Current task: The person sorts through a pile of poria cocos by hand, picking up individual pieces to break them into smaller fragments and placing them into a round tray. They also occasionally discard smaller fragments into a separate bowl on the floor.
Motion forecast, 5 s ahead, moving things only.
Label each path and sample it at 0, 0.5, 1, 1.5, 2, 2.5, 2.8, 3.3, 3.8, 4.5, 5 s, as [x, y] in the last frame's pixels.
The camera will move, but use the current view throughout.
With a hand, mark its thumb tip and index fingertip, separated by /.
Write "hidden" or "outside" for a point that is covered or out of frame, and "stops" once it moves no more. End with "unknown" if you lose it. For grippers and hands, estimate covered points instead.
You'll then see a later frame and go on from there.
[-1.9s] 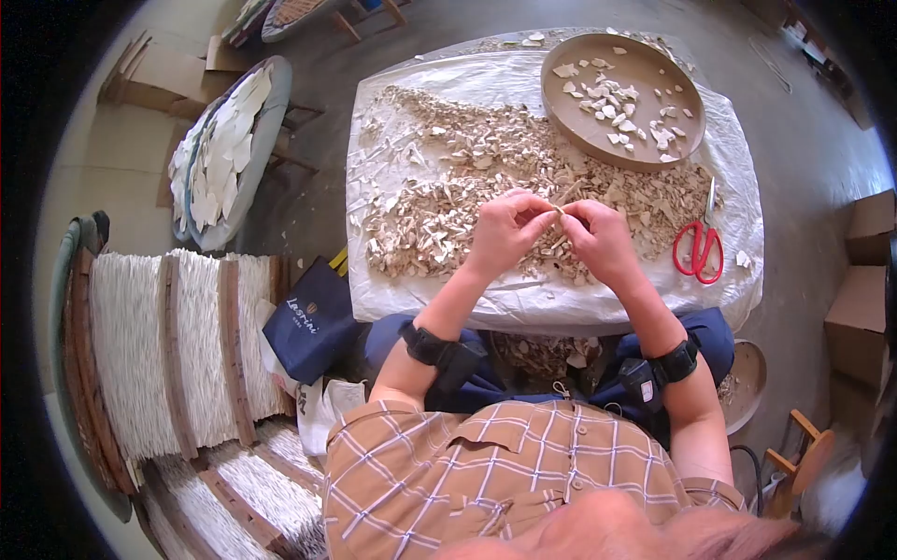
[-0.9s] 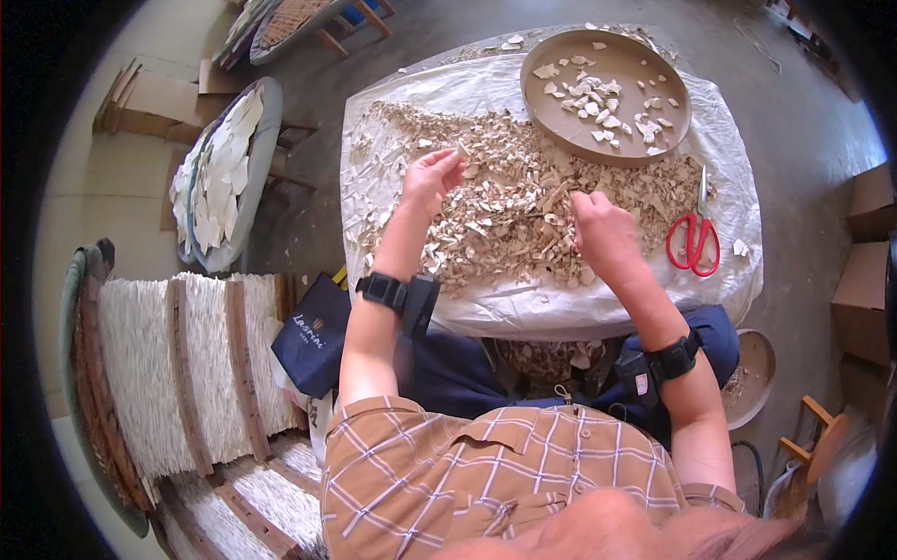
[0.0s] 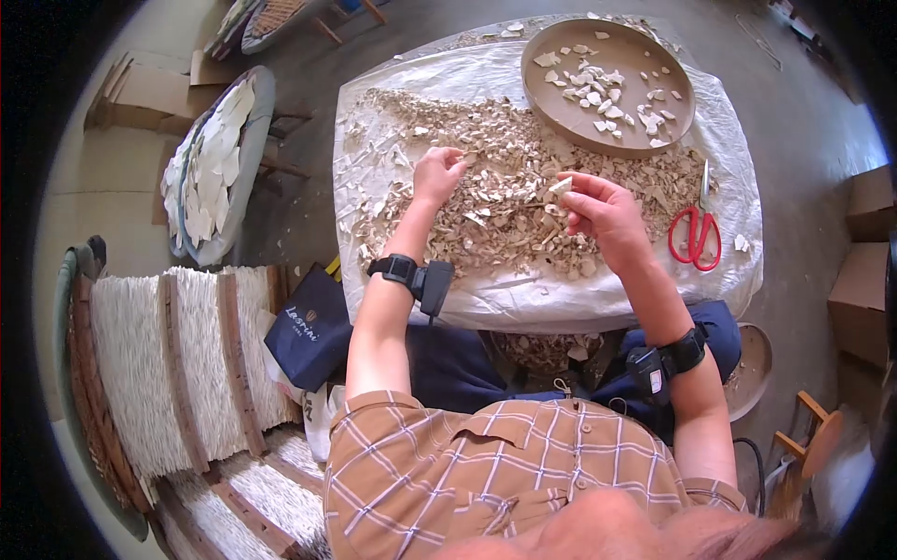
triangular white poria piece: [561, 186] [558, 190] [568, 202] [589, 216] [595, 219] [597, 241] [630, 239] [590, 298] hidden hidden hidden
irregular off-white poria chunk: hidden [469, 154] [522, 197] [532, 206] [549, 210] [541, 218] [510, 215] [541, 259] [552, 291] [535, 274] [539, 267]
left hand: [464, 162]/[460, 157] [466, 159]/[466, 153] [515, 205]/[515, 195] [522, 204]/[526, 199] [537, 204]/[545, 197] [530, 214]/[531, 201] [500, 213]/[502, 197] [534, 254]/[538, 240] [546, 287]/[552, 271] [530, 274]/[534, 260] [533, 262]/[533, 249]
right hand: [569, 192]/[559, 180] [564, 199]/[558, 177] [580, 201]/[565, 192] [600, 183]/[565, 188] [611, 179]/[571, 183] [586, 223]/[572, 207] [628, 248]/[616, 216] [592, 278]/[577, 271] [562, 294]/[558, 293] [588, 248]/[573, 252] [549, 274]/[544, 268]

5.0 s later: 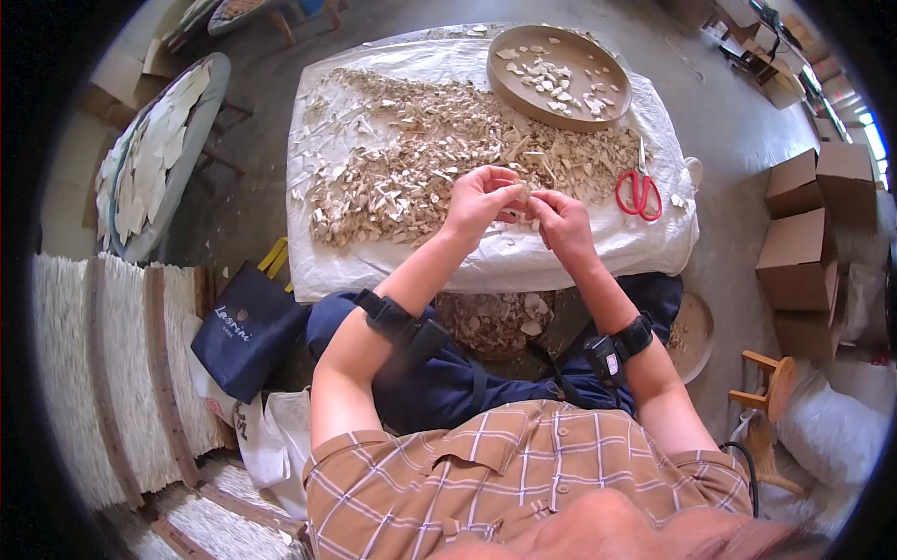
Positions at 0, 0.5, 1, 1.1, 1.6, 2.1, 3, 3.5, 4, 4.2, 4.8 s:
irregular off-white poria chunk: [523, 195] [511, 175] [550, 212] [556, 218] [573, 216] [580, 214] [605, 246] [615, 240] [611, 210] [608, 201] hidden
left hand: [521, 185]/[517, 179] [516, 178]/[509, 168] [545, 205]/[547, 194] [525, 193]/[526, 183] [487, 154]/[489, 151] [507, 196]/[509, 194] [510, 218]/[512, 211] [520, 230]/[520, 225] [521, 229]/[522, 225] stops
right hand: [533, 200]/[525, 199] [545, 188]/[539, 193] [559, 190]/[540, 197] [565, 199]/[546, 202] [587, 215]/[569, 202] [588, 215]/[582, 203] [610, 245]/[604, 221] [613, 251]/[613, 219] [624, 215]/[613, 203] [630, 207]/[614, 197] [633, 188]/[628, 173]

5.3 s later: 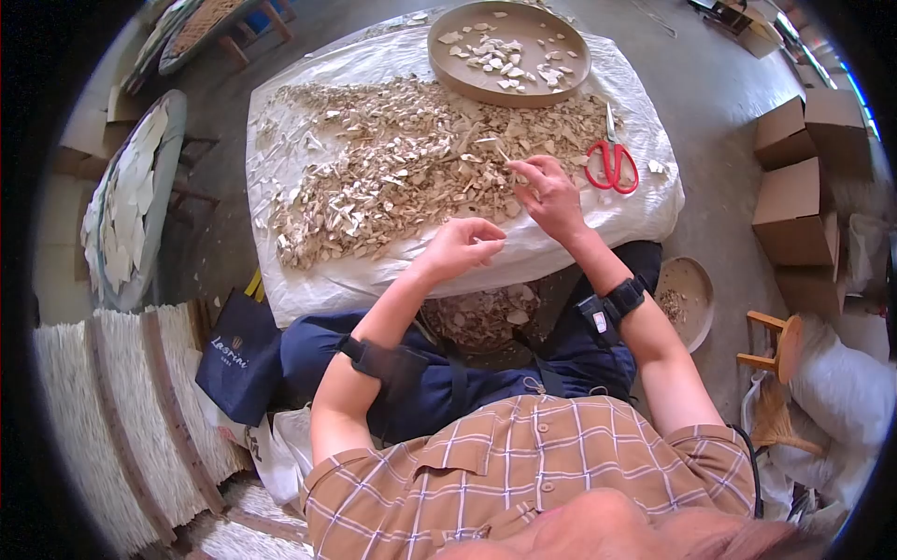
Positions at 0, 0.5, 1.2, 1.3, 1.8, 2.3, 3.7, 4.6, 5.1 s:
left hand: [501, 245]/[502, 240] [512, 243]/[512, 238] [483, 196]/[487, 194] [484, 201]/[488, 198] [455, 182]/[464, 175] [444, 177]/[453, 168] [418, 162]/[431, 160] [346, 148]/[357, 141] [333, 142]/[347, 134]
right hand: [521, 185]/[516, 165] [518, 168]/[519, 160] [497, 202]/[498, 198] [494, 206]/[498, 201] [511, 200]/[505, 204] [531, 222]/[518, 213] [511, 145]/[506, 145] [482, 174]/[482, 164] [490, 163]/[485, 158]

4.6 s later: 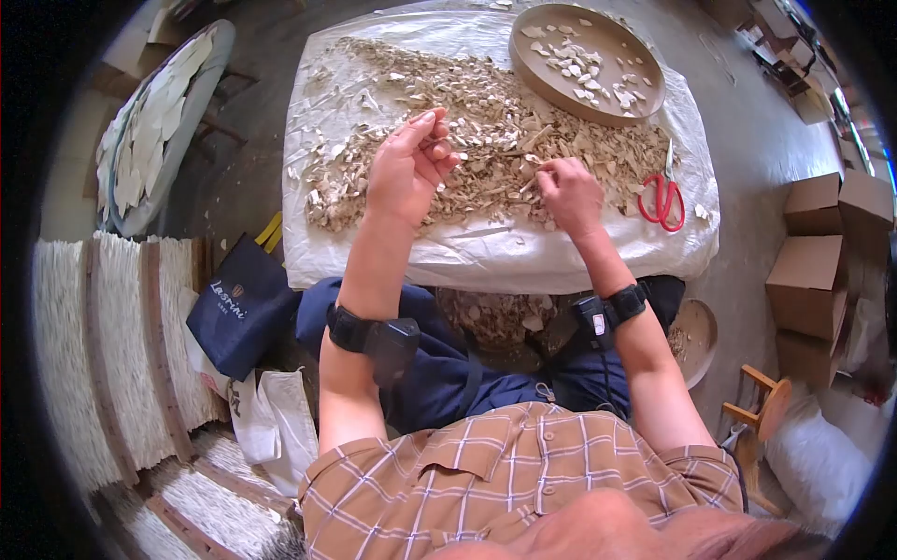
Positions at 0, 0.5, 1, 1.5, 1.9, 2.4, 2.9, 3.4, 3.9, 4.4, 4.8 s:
small brown poria scrap: hidden hidden hidden hidden [628, 211] [607, 197] [614, 186] [662, 179] [654, 186] hidden hidden
thin pale poria chip: hidden hidden hidden hidden [534, 162] [534, 160] [519, 174] hidden hidden hidden hidden
left hand: [427, 118]/[440, 114] [416, 107]/[432, 102] [549, 185]/[560, 168] [520, 181]/[516, 171] [532, 166]/[526, 161] [529, 157]/[531, 155] [514, 177]/[514, 164] [512, 185]/[519, 183] [538, 176]/[540, 161] [524, 163]/[522, 159] [514, 168]/[517, 165]
right hand: [546, 179]/[548, 169] [556, 170]/[553, 164] [589, 188]/[546, 192] [664, 207]/[640, 205] [661, 172]/[620, 174] [617, 171]/[593, 168] [621, 163]/[603, 156] [674, 158]/[656, 148] [663, 163]/[646, 155] [636, 208]/[637, 203] [626, 202]/[630, 201]

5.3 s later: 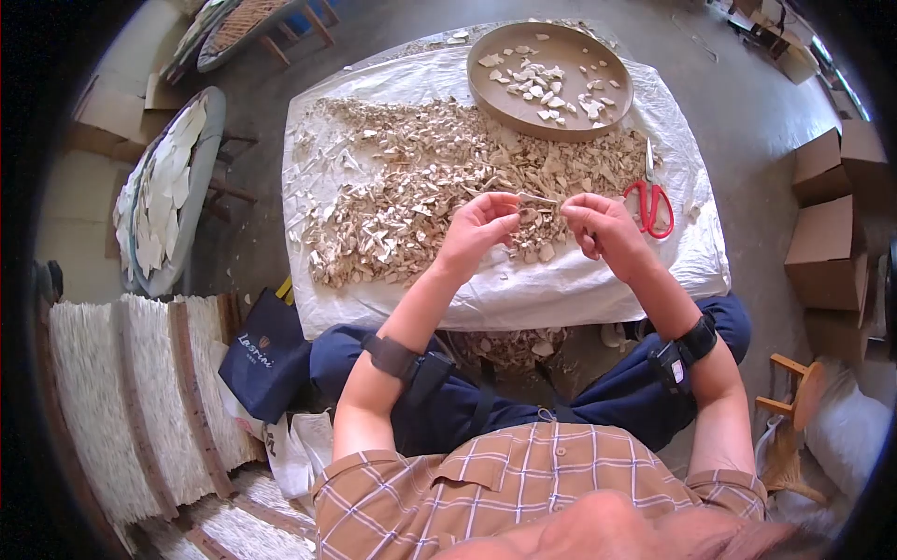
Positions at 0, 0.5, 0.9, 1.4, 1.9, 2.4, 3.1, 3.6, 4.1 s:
left hand: [517, 216]/[519, 200] [509, 211]/[513, 202] [512, 200]/[512, 187] [506, 197]/[510, 190] [513, 206]/[517, 196] [518, 211]/[521, 204] [518, 206]/[525, 199] [507, 218]/[506, 207] [515, 234]/[516, 220]
right hand: [570, 211]/[565, 216] [536, 221]/[536, 216] [528, 206]/[526, 213] [551, 186]/[539, 191] [532, 207]/[532, 196] [530, 210]/[532, 202] [531, 205]/[536, 200] [587, 167]/[579, 169] [587, 169]/[581, 171]

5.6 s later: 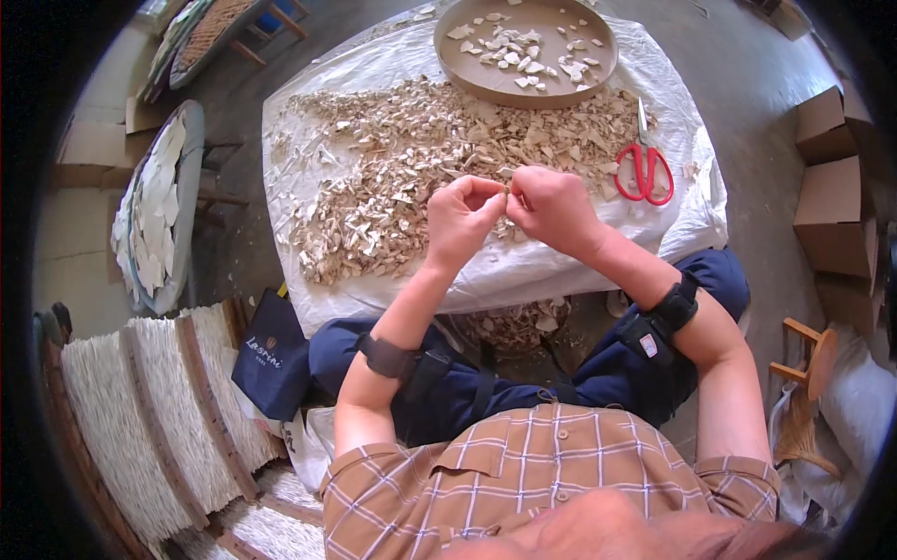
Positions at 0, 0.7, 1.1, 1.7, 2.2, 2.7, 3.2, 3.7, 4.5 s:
left hand: [502, 196]/[500, 190] [486, 182]/[492, 178] [483, 181]/[496, 181] [511, 193]/[513, 196] [501, 185]/[506, 180] [498, 205]/[502, 201] [488, 194]/[486, 187] [511, 201]/[510, 194] [514, 203]/[510, 198]
right hand: [511, 200]/[519, 195] [505, 194]/[504, 193] [522, 187]/[513, 189] [527, 191]/[531, 190] [548, 189]/[538, 196] [512, 211]/[518, 214] [595, 146]/[590, 150] [620, 146]/[609, 134] [601, 117]/[580, 112]

